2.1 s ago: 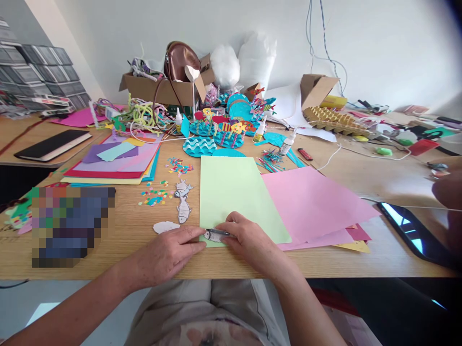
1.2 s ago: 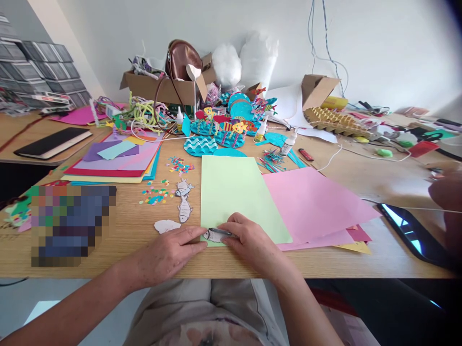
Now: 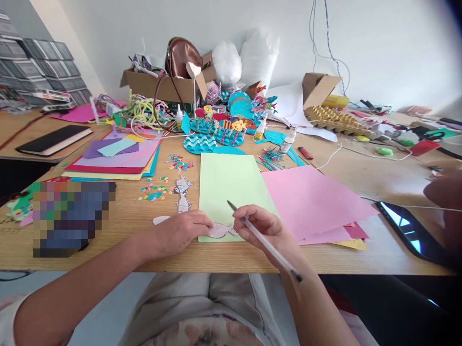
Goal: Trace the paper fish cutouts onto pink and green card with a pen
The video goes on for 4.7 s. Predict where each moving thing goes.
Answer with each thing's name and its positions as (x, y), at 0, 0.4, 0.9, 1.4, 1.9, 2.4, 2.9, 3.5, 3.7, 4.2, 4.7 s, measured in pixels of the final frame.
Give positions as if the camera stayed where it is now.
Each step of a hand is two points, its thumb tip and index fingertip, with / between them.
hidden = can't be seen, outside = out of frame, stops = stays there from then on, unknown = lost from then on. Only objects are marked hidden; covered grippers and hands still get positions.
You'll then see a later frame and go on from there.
clear pen with black ends: (264, 241) (250, 232) (248, 232) (246, 232) (244, 233) (243, 233) (245, 231) (240, 233) (237, 233) (233, 233) (232, 235)
slim paper fish cutout: (219, 231) (216, 231) (216, 232) (215, 231) (214, 231) (214, 231) (215, 231) (213, 232) (212, 232) (206, 230) (204, 229)
left hand: (204, 229)/(213, 239) (213, 228)/(214, 238) (215, 231)/(214, 236) (213, 231)/(213, 237) (215, 232)/(215, 237) (215, 230)/(214, 236) (213, 230)/(214, 236) (211, 231)/(213, 238) (213, 228)/(212, 237) (209, 225)/(207, 240) (206, 224)/(204, 237)
right hand: (239, 227)/(234, 219) (227, 232)/(225, 238) (228, 238)/(225, 241) (229, 239)/(224, 242) (225, 238)/(221, 241) (225, 239)/(221, 242) (227, 238)/(224, 242) (222, 238)/(217, 242) (219, 237)/(216, 241) (214, 236)/(209, 239) (211, 235)/(207, 238)

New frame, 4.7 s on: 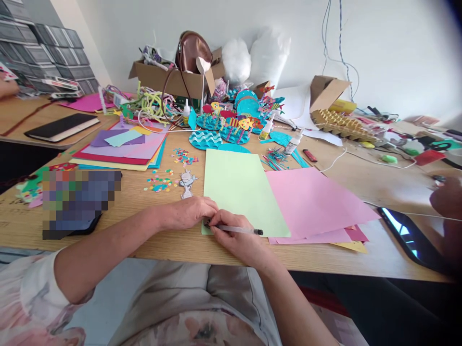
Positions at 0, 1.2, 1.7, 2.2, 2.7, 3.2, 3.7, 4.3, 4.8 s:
clear pen with black ends: (235, 229) (235, 228) (236, 228) (235, 228) (237, 227) (236, 227) (236, 228) (252, 229) (252, 238)
slim paper fish cutout: (208, 222) (208, 221) (208, 221) (208, 221) (208, 221) (208, 221) (208, 221) (215, 225) (217, 224)
left hand: (210, 217)/(208, 230) (213, 214)/(207, 223) (212, 213)/(208, 223) (213, 213)/(207, 224) (213, 213)/(208, 224) (214, 213)/(208, 224) (213, 213)/(207, 224) (211, 212)/(214, 223) (211, 213)/(215, 225)
right hand: (215, 228)/(211, 230) (214, 227)/(212, 229) (214, 227)/(213, 229) (214, 227)/(212, 229) (215, 225)/(214, 228) (215, 226)/(212, 229) (215, 227)/(212, 229) (226, 224)/(224, 228) (230, 219)/(226, 218)

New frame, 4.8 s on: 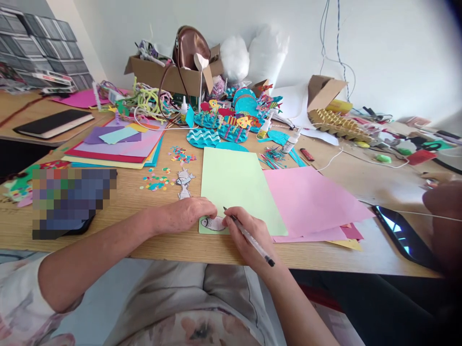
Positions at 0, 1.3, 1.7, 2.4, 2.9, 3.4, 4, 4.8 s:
clear pen with black ends: (249, 236) (227, 205) (225, 205) (225, 206) (231, 206) (226, 209) (229, 207) (237, 207)
left hand: (208, 212)/(212, 224) (215, 245)/(221, 231) stops
right hand: (228, 218)/(224, 217) (212, 218)/(209, 218) (212, 220)/(209, 219) (212, 220)/(209, 219) (216, 216)/(213, 217) (210, 221)/(208, 221) (213, 218)/(212, 219) (222, 215)/(221, 217)

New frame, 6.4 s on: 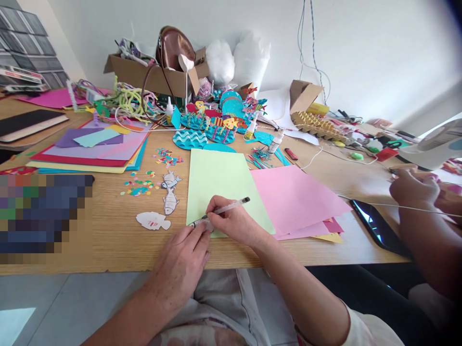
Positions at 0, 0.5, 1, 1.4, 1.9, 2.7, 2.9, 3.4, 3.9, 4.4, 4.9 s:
clear pen with black ends: (226, 209) (229, 207) (231, 209) (232, 210) (238, 212) (245, 214) (246, 212) (249, 211) (249, 212) (250, 217) (249, 223)
slim paper fish cutout: (203, 224) (203, 224) (205, 224) (205, 223) (207, 223) (211, 223) stops
left hand: (203, 245)/(213, 232) (203, 245)/(212, 232) (204, 244)/(212, 232) (204, 245)/(212, 230) (207, 243)/(213, 231) (208, 239)/(217, 231) (208, 238)/(216, 231) (211, 239)/(221, 226) stops
right hand: (211, 217)/(210, 218) (214, 216)/(213, 217) (216, 216)/(216, 219) (217, 218)/(217, 220) (223, 219)/(222, 221) (230, 219)/(229, 222) (231, 218)/(230, 221) (234, 217)/(233, 218) (235, 218)/(234, 218) (235, 221)/(234, 222) (233, 224)/(233, 225)

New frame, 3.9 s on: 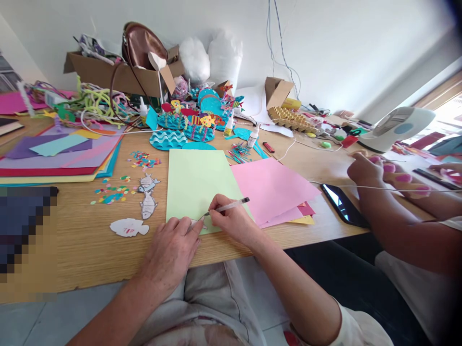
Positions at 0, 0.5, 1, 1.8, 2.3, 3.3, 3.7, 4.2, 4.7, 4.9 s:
clear pen with black ends: (227, 207) (228, 211) (227, 217) (225, 224) (230, 229) (235, 232) (236, 228) (231, 225) (226, 224) (223, 222)
right hand: (214, 214)/(213, 214) (214, 216)/(213, 218) (213, 220)/(212, 221) (209, 224)/(209, 227) (215, 227)/(213, 230) (217, 231)/(216, 235) (217, 230)/(216, 234) (214, 227)/(213, 231) (209, 227)/(207, 229) (207, 225)/(205, 229)

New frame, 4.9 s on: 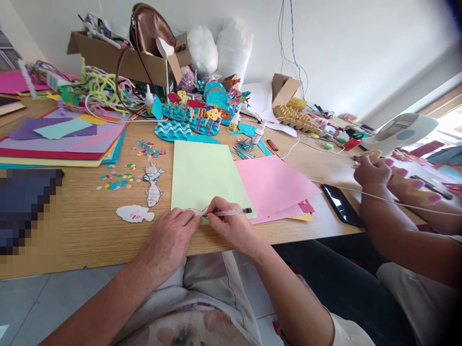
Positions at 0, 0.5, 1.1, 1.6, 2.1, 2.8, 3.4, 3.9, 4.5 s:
clear pen with black ends: (227, 213) (228, 214) (234, 216) (238, 216) (232, 218) (228, 221) (225, 225) (224, 230) (220, 229)
left hand: (190, 226)/(202, 220) (184, 221)/(202, 220) stops
right hand: (212, 215)/(210, 219) (213, 216)/(210, 218) (216, 217)/(215, 220) (221, 220)/(220, 223) (212, 218)/(212, 221) (211, 219)/(209, 223) (209, 223)/(206, 225) (207, 227)/(204, 230) (203, 226)/(200, 230)

